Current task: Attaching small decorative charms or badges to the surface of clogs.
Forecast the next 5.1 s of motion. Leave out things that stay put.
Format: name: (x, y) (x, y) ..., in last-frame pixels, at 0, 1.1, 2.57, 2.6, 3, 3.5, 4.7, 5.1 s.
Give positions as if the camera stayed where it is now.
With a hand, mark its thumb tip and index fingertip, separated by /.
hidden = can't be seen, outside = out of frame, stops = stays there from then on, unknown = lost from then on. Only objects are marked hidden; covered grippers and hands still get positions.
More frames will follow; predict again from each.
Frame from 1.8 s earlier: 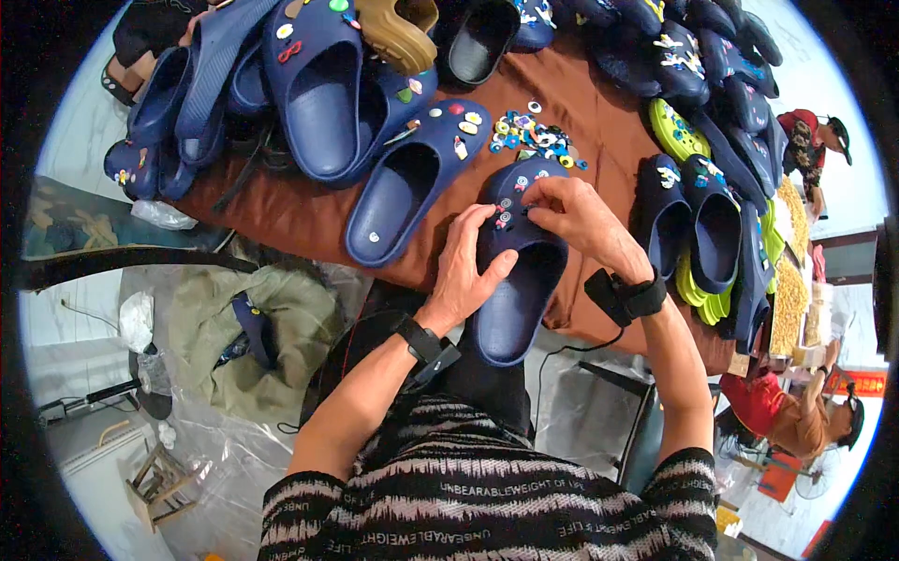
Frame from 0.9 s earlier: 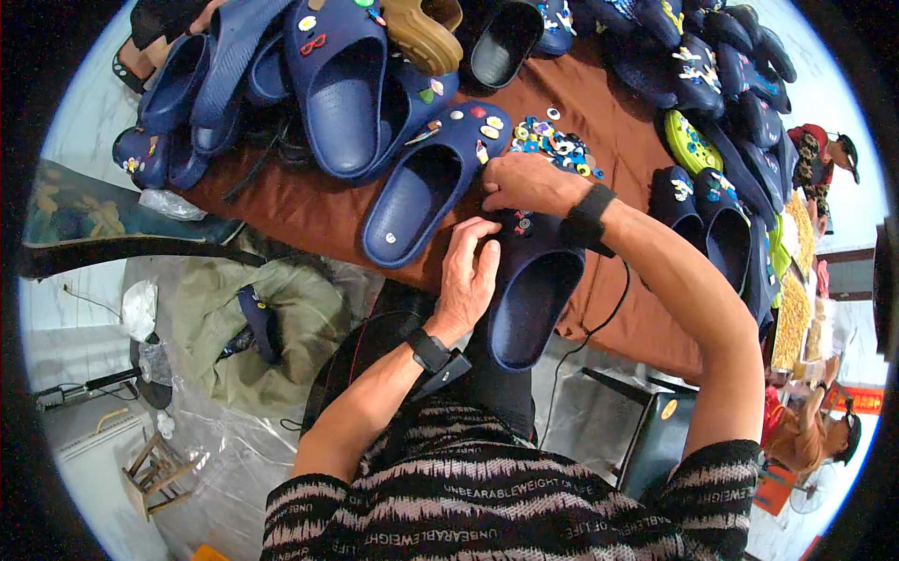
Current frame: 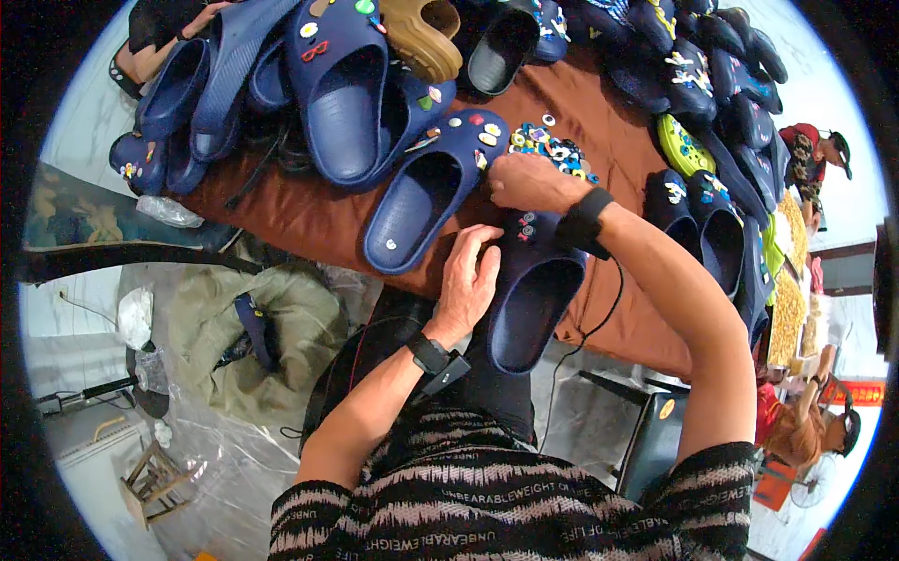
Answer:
left hand: (494, 249)/(496, 232) (522, 279)/(509, 240) (523, 279)/(509, 238) (523, 279)/(510, 238) (523, 278)/(507, 239) (520, 278)/(507, 238) (520, 275)/(510, 238) (517, 272)/(523, 239)
right hand: (501, 197)/(504, 192) (541, 234)/(539, 227) (526, 249)/(526, 239) (525, 251)/(527, 239) (533, 268)/(539, 249) (534, 259)/(530, 253) (548, 262)/(540, 234) (553, 262)/(551, 235)

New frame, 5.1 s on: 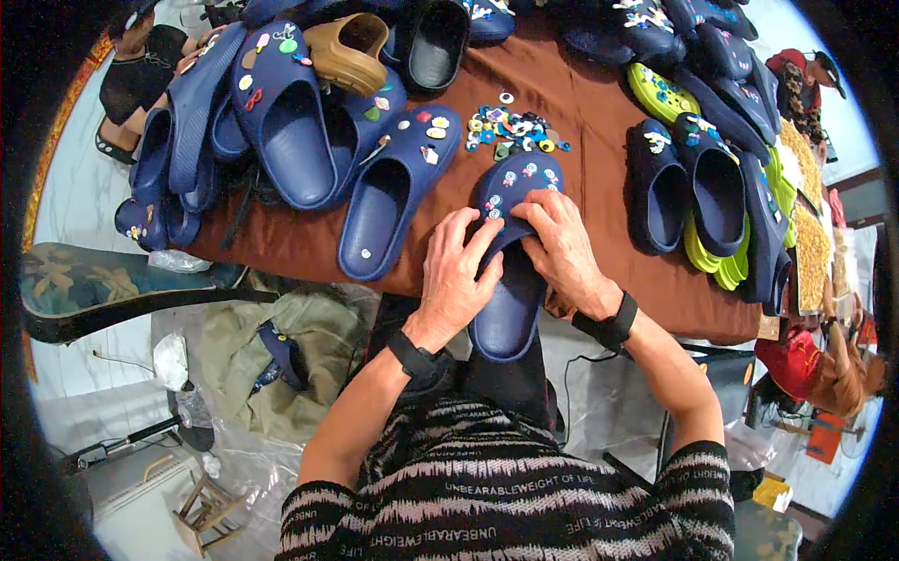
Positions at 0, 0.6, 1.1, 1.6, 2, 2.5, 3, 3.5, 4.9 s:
left hand: (495, 257)/(493, 222) (473, 211)/(475, 203) (476, 220)/(479, 207) (475, 234)/(478, 217) (477, 244)/(478, 228) (475, 241)/(476, 223) (467, 246)/(468, 220) (455, 244)/(463, 229) (525, 215)/(522, 186)
right hand: (530, 240)/(519, 212) (528, 237)/(514, 212) (524, 235)/(513, 212) (526, 233)/(512, 210) (525, 234)/(512, 210) (529, 233)/(514, 209) (527, 241)/(546, 198) (523, 287)/(560, 244) (543, 228)/(551, 200)

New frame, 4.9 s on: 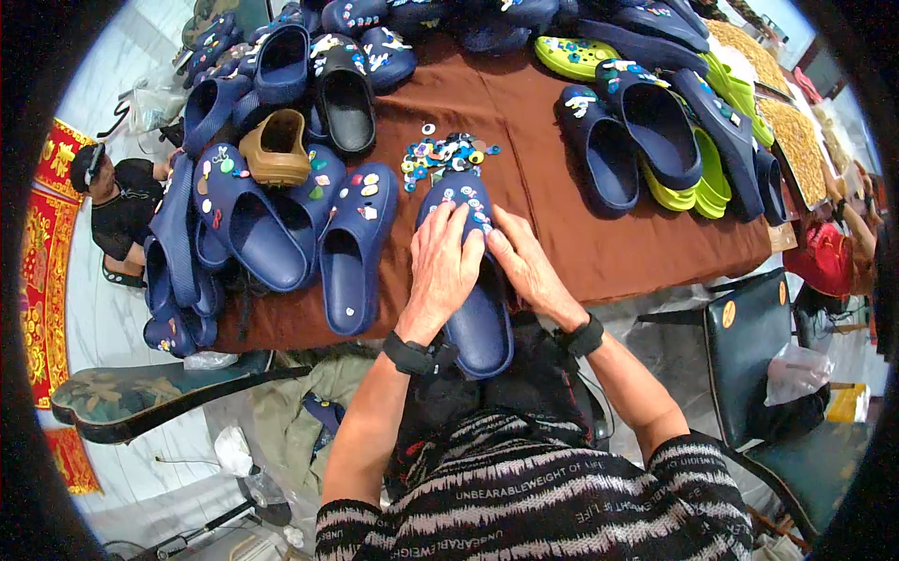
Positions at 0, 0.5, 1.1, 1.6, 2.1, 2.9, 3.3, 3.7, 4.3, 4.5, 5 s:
navy clog with rows of small cartoon charms: (468, 273) (467, 272) (469, 273) (470, 272) (468, 272) (468, 272) (467, 273) (467, 273) (470, 271) (466, 273) (543, 168)
left hand: (470, 232)/(462, 206) (475, 230)/(467, 205) (482, 229)/(461, 193) (467, 243)/(465, 220) (479, 244)/(465, 218) (478, 242)/(466, 217) (480, 240)/(467, 217) (480, 242)/(467, 219) (466, 241)/(463, 220) (437, 257)/(440, 236) (412, 335)/(419, 320)
right hand: (489, 237)/(495, 207) (488, 224)/(481, 205) (486, 205)/(475, 196) (506, 239)/(494, 227) (498, 244)/(494, 224) (492, 236)/(489, 235) (495, 227)/(490, 227) (490, 221)/(483, 208) (499, 250)/(502, 228) (489, 296)/(503, 255) (590, 175)/(590, 144)

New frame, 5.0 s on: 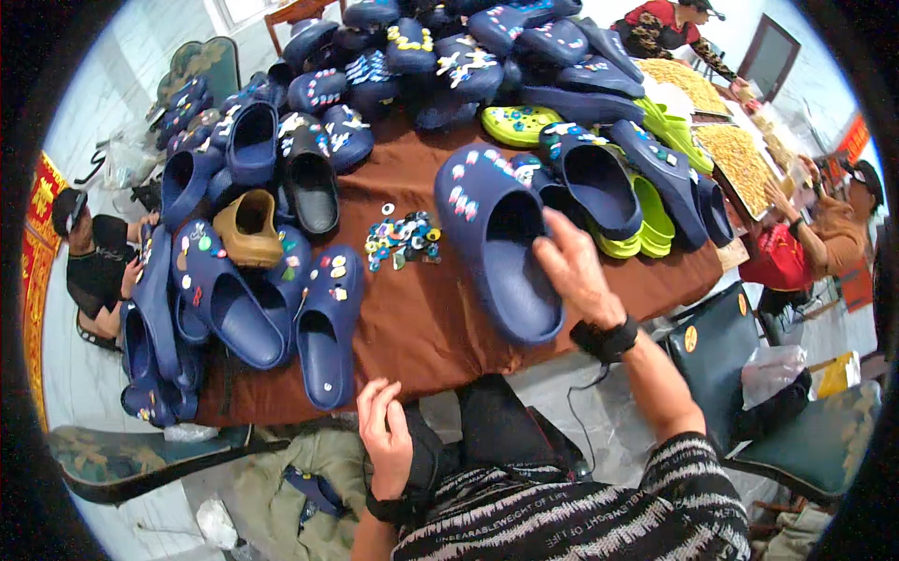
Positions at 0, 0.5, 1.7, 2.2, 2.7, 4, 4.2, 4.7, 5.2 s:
navy clog with rows of small cartoon charms: (499, 241) (638, 142) (618, 140) stops
black clog: (308, 174) (308, 174) (308, 174) (327, 170) (347, 159) (414, 349) (420, 362) (421, 360) (418, 352)
left hand: (391, 403)/(396, 389) (418, 403)/(423, 392) (354, 378)/(352, 365) (369, 351)/(346, 327) (365, 346)/(354, 329) (400, 348)/(382, 315) (411, 345)/(394, 313) stops
right hand: (542, 242)/(540, 213) (666, 152)/(668, 133) (415, 308)/(414, 305) (349, 189)/(364, 177) (369, 163)/(386, 165) (411, 275)/(413, 258) (395, 285)/(398, 267) (393, 275)/(402, 256) (420, 247)/(424, 245)

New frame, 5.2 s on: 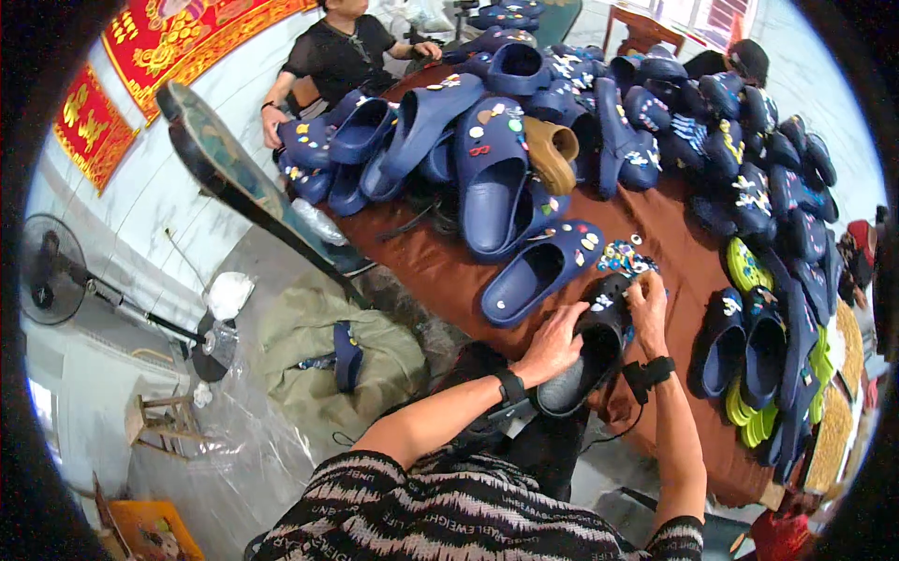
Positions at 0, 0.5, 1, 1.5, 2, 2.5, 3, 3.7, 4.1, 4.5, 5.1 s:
black clog: (586, 348) (588, 347) (595, 345) (595, 348) (595, 348) (598, 344) (602, 342) stops
right hand: (634, 284)/(637, 285) (611, 295)/(611, 283) (619, 291)/(626, 285) (624, 290)/(625, 284) (617, 286)/(628, 281) (638, 291)/(637, 282) (648, 281)/(654, 283) (641, 314)/(640, 310) (624, 324)/(634, 313) (630, 332)/(634, 323) (621, 311)/(629, 313)

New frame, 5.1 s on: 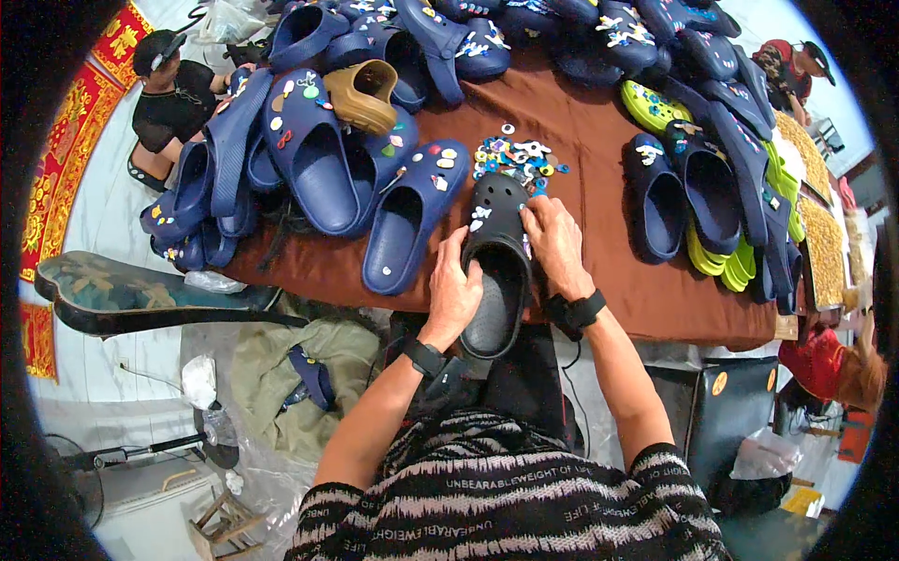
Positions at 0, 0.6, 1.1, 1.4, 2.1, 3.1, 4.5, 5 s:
right hand: (521, 212)/(533, 209) (520, 207)/(536, 200) (534, 185)/(537, 185) (527, 170)/(529, 165) (470, 229)/(484, 215) (488, 204)/(502, 205) (541, 239)/(539, 237) (536, 235)/(530, 245)

